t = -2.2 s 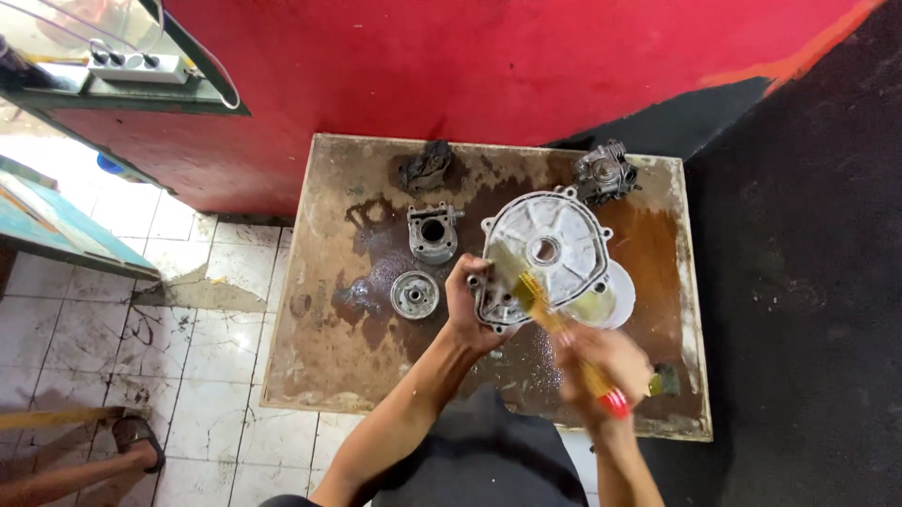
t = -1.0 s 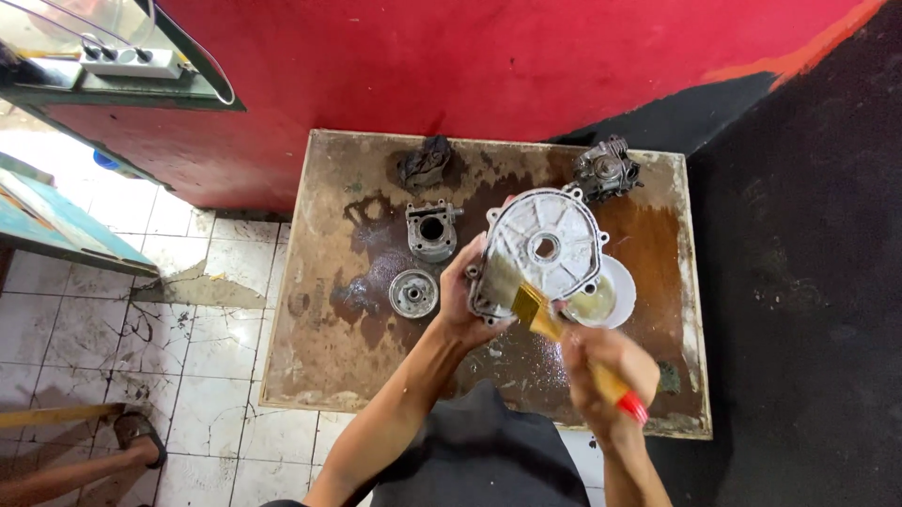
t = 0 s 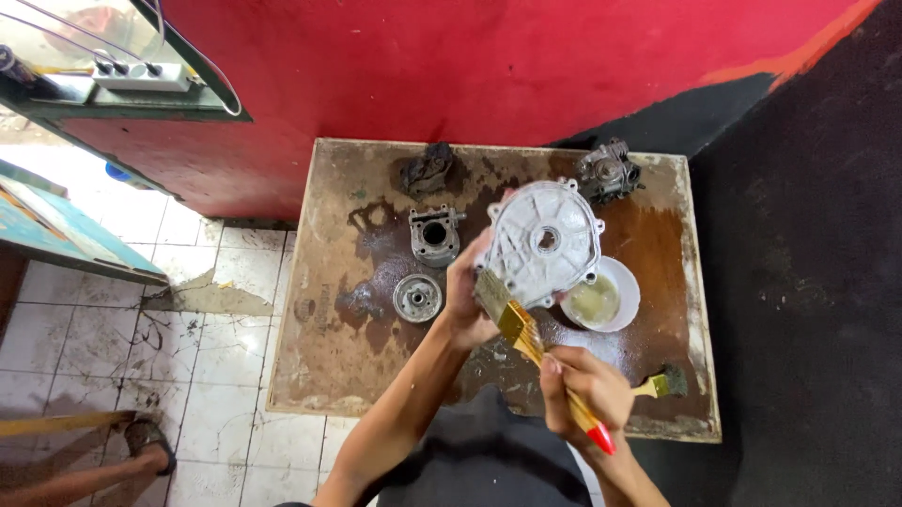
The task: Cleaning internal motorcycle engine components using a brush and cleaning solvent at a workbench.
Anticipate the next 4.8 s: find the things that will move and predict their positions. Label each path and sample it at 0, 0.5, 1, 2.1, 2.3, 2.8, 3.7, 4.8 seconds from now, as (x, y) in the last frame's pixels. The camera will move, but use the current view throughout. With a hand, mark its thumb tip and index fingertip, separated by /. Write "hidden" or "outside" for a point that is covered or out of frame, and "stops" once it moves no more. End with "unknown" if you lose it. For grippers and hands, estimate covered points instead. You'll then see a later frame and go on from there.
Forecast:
silver engine crankcase cover: (543, 244) (525, 230) (531, 228) (533, 258) (538, 256) (534, 266) (549, 256) (556, 239)
wooden paintbrush with red tip: (538, 358) (575, 322) (575, 307) (542, 308) (551, 297) (587, 272) (572, 315) (591, 316)
left hand: (490, 232)/(522, 194) (473, 226)/(514, 210) (473, 222)/(516, 219) (471, 231)/(524, 238) (477, 237)/(516, 228) (477, 235)/(527, 236) (484, 214)/(557, 231) (475, 240)/(513, 194)
right hand: (552, 350)/(566, 371) (583, 337)/(583, 352) (591, 321)/(584, 332) (567, 312)/(570, 326) (569, 305)/(570, 314) (590, 292)/(586, 307) (586, 330)/(589, 340) (603, 326)/(603, 335)

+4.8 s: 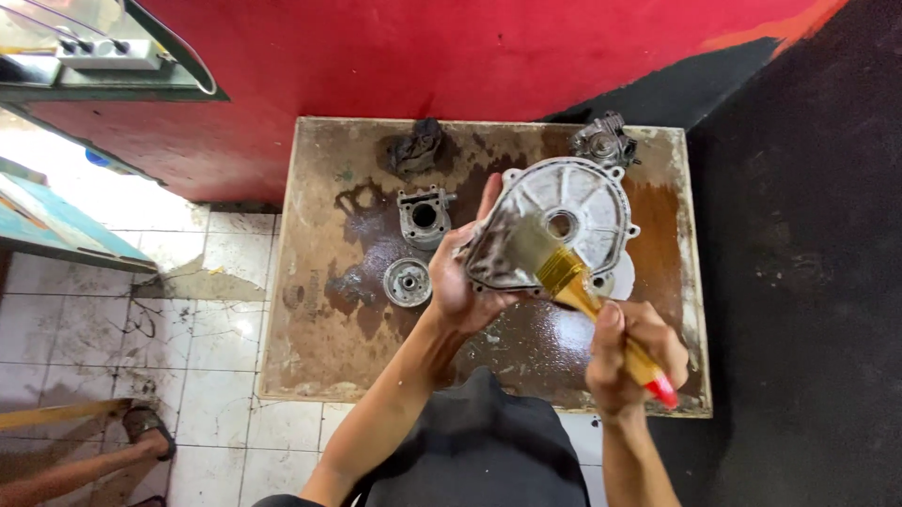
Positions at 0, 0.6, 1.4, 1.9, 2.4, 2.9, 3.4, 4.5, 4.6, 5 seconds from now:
silver engine crankcase cover: (551, 225) (526, 212) (517, 199) (520, 209) (514, 214) (520, 226) (522, 227) (516, 230) (519, 227) (520, 241)
wooden paintbrush with red tip: (588, 304) (544, 325) (589, 303) (608, 309) (527, 352) (621, 300) (560, 342) (616, 280) (552, 312) (563, 288)
left hand: (466, 227)/(505, 178) (451, 229)/(464, 173) (455, 211)/(450, 168) (448, 219)/(462, 172) (442, 227)/(444, 183) (456, 235)/(455, 187) (448, 261)/(469, 226) (454, 242)/(449, 194) (451, 250)/(468, 215) (489, 266)/(485, 221)
right hand: (599, 314)/(600, 323) (569, 328)/(570, 340) (612, 318)/(609, 336) (606, 317)/(605, 331) (552, 352)/(554, 371) (629, 322)/(610, 331) (599, 341)/(596, 357) (624, 308)/(615, 316) (575, 321)/(576, 327) (578, 291)/(573, 301)

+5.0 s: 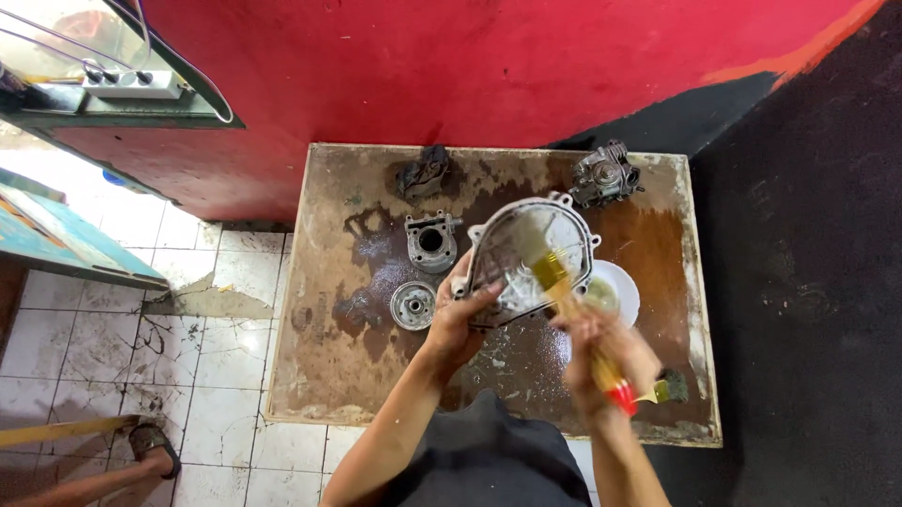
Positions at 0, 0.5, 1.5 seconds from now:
wooden paintbrush with red tip: (569, 307) (545, 318) (544, 342)
left hand: (496, 284)/(492, 239) (512, 288)/(504, 247) (470, 258)/(474, 225)
right hand: (584, 311)/(579, 320) (565, 333)/(567, 329) (575, 356)/(579, 345)

